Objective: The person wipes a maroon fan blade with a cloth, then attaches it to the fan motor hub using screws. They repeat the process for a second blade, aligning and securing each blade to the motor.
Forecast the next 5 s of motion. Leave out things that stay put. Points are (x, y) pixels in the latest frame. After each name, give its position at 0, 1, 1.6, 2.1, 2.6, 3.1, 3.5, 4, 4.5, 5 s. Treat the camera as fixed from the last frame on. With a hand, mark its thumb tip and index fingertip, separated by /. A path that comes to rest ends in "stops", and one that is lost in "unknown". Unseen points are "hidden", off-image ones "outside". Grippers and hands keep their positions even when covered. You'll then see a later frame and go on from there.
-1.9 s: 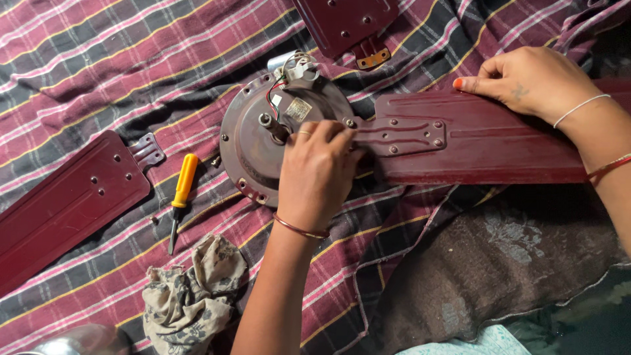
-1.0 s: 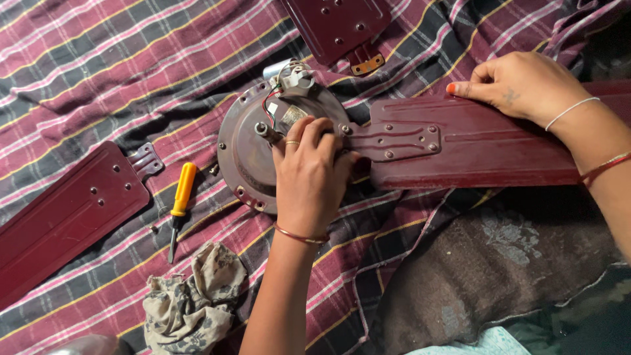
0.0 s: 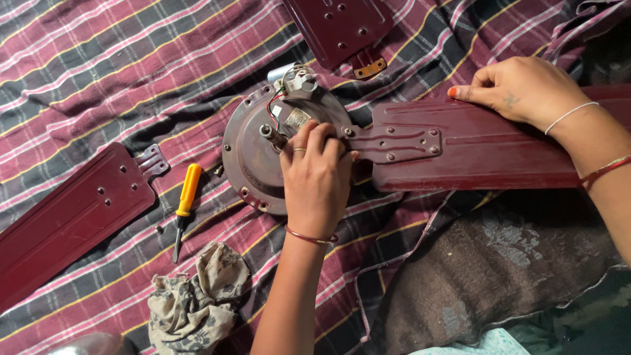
round maroon fan motor hub: (287, 148) (287, 148) (287, 148) (287, 148) (287, 148) (287, 148) (287, 148) (287, 148) (287, 148) (287, 168)
maroon fan blade: (501, 145) (500, 146) (499, 146) (500, 148) (502, 149) (503, 150) (501, 149) (504, 150) (513, 156) (500, 159)
small metal screw: hidden hidden (346, 156) (348, 158) (350, 159) (352, 161) (354, 163) (356, 165) (358, 168) (358, 174)
left hand: (355, 154)/(341, 146) (352, 161)/(348, 150) (346, 163)/(340, 144) (347, 172)/(347, 149) (350, 161)/(351, 154) (350, 165)/(352, 154) (353, 160)/(344, 157) (349, 166)/(350, 157) (326, 177)/(318, 166) (232, 143)/(226, 156)
right hand: (452, 97)/(479, 106) (452, 99)/(478, 107) (454, 98)/(479, 106) (454, 98)/(479, 106) (454, 100)/(481, 108) (454, 101)/(480, 109) (453, 99)/(478, 108) (454, 103)/(478, 109) (436, 99)/(450, 92) (314, 110)/(331, 103)

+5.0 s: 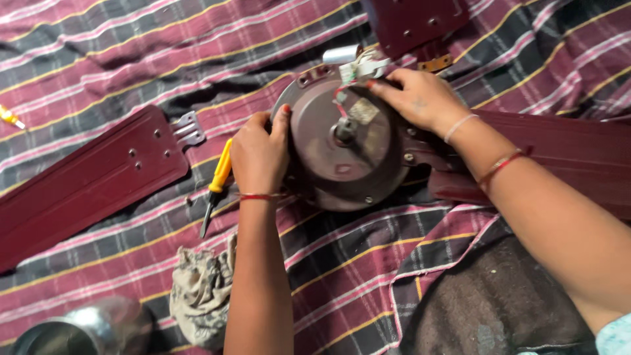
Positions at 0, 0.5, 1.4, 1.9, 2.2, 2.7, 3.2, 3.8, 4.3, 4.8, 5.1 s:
round maroon fan motor hub: (340, 140) (410, 182) (428, 197) (429, 201) (429, 202) (400, 199) (391, 180) (387, 176) stops
maroon fan blade: (562, 163) (555, 198) (591, 176) (596, 178) (595, 175) (592, 186) (552, 211) (531, 194) stops
maroon fan blade: (414, 18) (414, 18) (414, 18) (414, 18) (414, 18) (414, 18) (414, 18) (396, 9) (395, 15) (353, 11) (332, 10)
small orange-brown spacer strip: (435, 64) (435, 64) (435, 64) (435, 64) (435, 64) (435, 64) (435, 64) (435, 64) (426, 75) (373, 84) (341, 87)
small metal screw: (408, 158) (444, 177) (507, 211) (508, 212) (510, 212) (479, 218) (461, 205) (455, 201) stops
small metal screws: hidden (332, 76) (335, 86) (337, 92) hidden hidden hidden hidden hidden hidden hidden
left hand: (283, 108)/(271, 121) (353, 166)/(344, 171) (338, 100)/(341, 96) (349, 103)/(344, 90) (377, 125)/(377, 108) (323, 105)/(319, 100) (317, 113)/(302, 125) (296, 129)/(305, 144) (361, 96)/(351, 107) (369, 80)/(366, 99) (333, 83)/(329, 103)
right hand: (369, 85)/(384, 81) (433, 128)/(434, 125) (442, 138)/(440, 145) (440, 140)/(437, 142) (439, 139)/(437, 144) (420, 132)/(414, 144) (424, 109)/(446, 108) (405, 51)/(444, 14) (405, 37)/outside (393, 34)/(392, 39) (371, 54)/(373, 70)

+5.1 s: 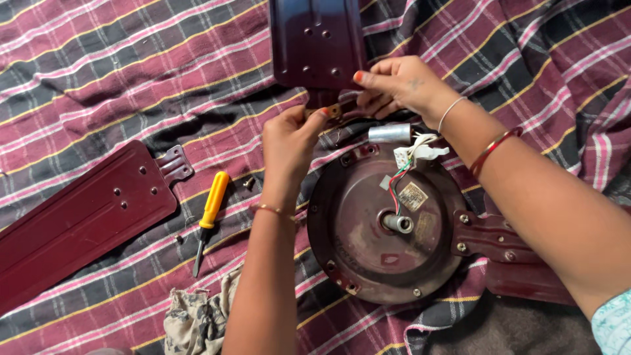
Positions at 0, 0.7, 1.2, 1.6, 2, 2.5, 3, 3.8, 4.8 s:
maroon fan blade: (315, 35) (330, 43) (325, 41) (326, 47) (362, 56) (367, 56) (338, 62) (335, 66) (327, 67)
small orange-brown spacer strip: (330, 112) (346, 128) (337, 126) hidden hidden hidden hidden hidden hidden
left hand: (322, 110)/(319, 130) (335, 126)/(330, 144) (330, 128)/(340, 126) (305, 135)/(301, 123) (348, 161)/(345, 139) (338, 144)/(340, 149) (340, 146)/(345, 155) (341, 142)/(349, 147) (337, 147)/(340, 154)
right hand: (360, 76)/(363, 90) (359, 119)/(358, 130) (354, 118)/(352, 127) (392, 36)/(354, 56) (362, 139)/(350, 128) (378, 133)/(360, 115) (374, 138)/(357, 123) (381, 142)/(382, 143) (377, 159)/(379, 142)

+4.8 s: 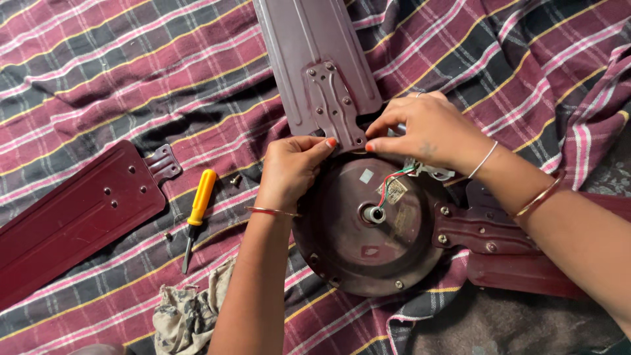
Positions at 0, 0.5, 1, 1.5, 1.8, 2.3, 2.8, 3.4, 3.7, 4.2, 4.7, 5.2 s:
small metal screws: hidden hidden hidden (329, 130) (327, 133) (327, 140) (326, 128) (325, 111) (327, 110) (328, 111) (326, 114) (327, 125)
left hand: (331, 141)/(335, 147) (329, 143)/(320, 140) (326, 134)/(327, 136) (324, 120)/(329, 122) (323, 124)/(327, 126) (324, 132)/(327, 136) (322, 135)/(325, 143) (316, 104)/(326, 111) (319, 99)/(328, 109) (321, 101)/(330, 105) (321, 105)/(330, 110) (321, 117)/(328, 121)
right hand: (370, 152)/(373, 135) (365, 152)/(365, 134) (366, 155)/(366, 128) (368, 152)/(348, 136) (380, 148)/(359, 139) (370, 144)/(359, 130) (374, 140)/(358, 128) (368, 143)/(363, 131) (370, 133)/(364, 124) (359, 143)/(362, 129) (368, 140)/(373, 129) (361, 145)/(354, 124)

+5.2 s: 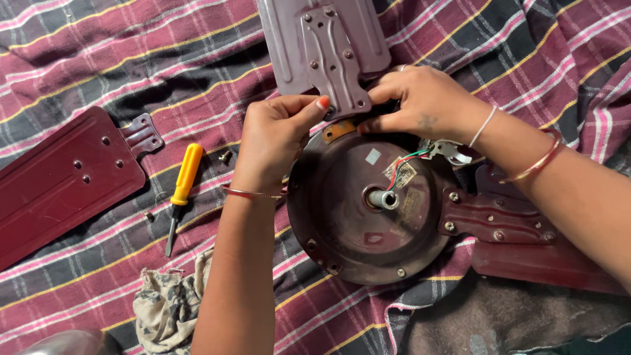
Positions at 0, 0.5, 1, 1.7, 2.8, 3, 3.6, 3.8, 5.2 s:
small metal screws: (330, 109) (331, 107) (331, 97) (329, 99) hidden hidden (301, 132) (307, 134) hidden
left hand: (324, 101)/(331, 106) (326, 98)/(333, 104) (323, 86)/(332, 93) (321, 89)/(329, 96) (329, 121)/(319, 121) (305, 100)/(303, 115) (299, 107)/(310, 112) (304, 112)/(315, 117) (341, 125)/(326, 122)
right hand: (364, 132)/(357, 110) (371, 123)/(359, 113) (367, 136)/(343, 127) (354, 128)/(364, 116) (368, 120)/(363, 104) (366, 121)/(362, 105) (364, 125)/(353, 100) stops

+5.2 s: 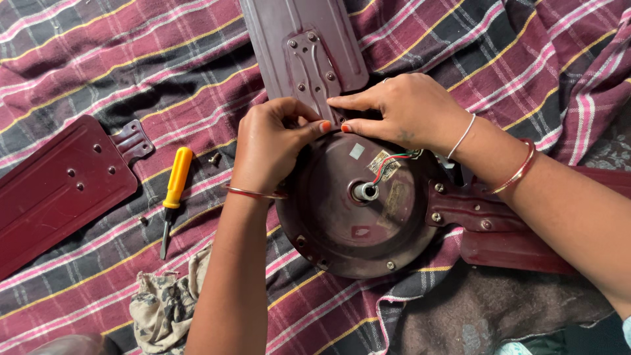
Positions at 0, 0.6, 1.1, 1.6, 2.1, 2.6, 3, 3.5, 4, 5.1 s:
left hand: (326, 126)/(312, 123) (332, 128)/(308, 124) (325, 134)/(307, 125) (317, 127)/(307, 123) (313, 135)/(317, 120) (319, 128)/(307, 127) (320, 126)/(300, 128) (320, 132)/(299, 123) (319, 140)/(298, 124) (320, 141)/(308, 123)

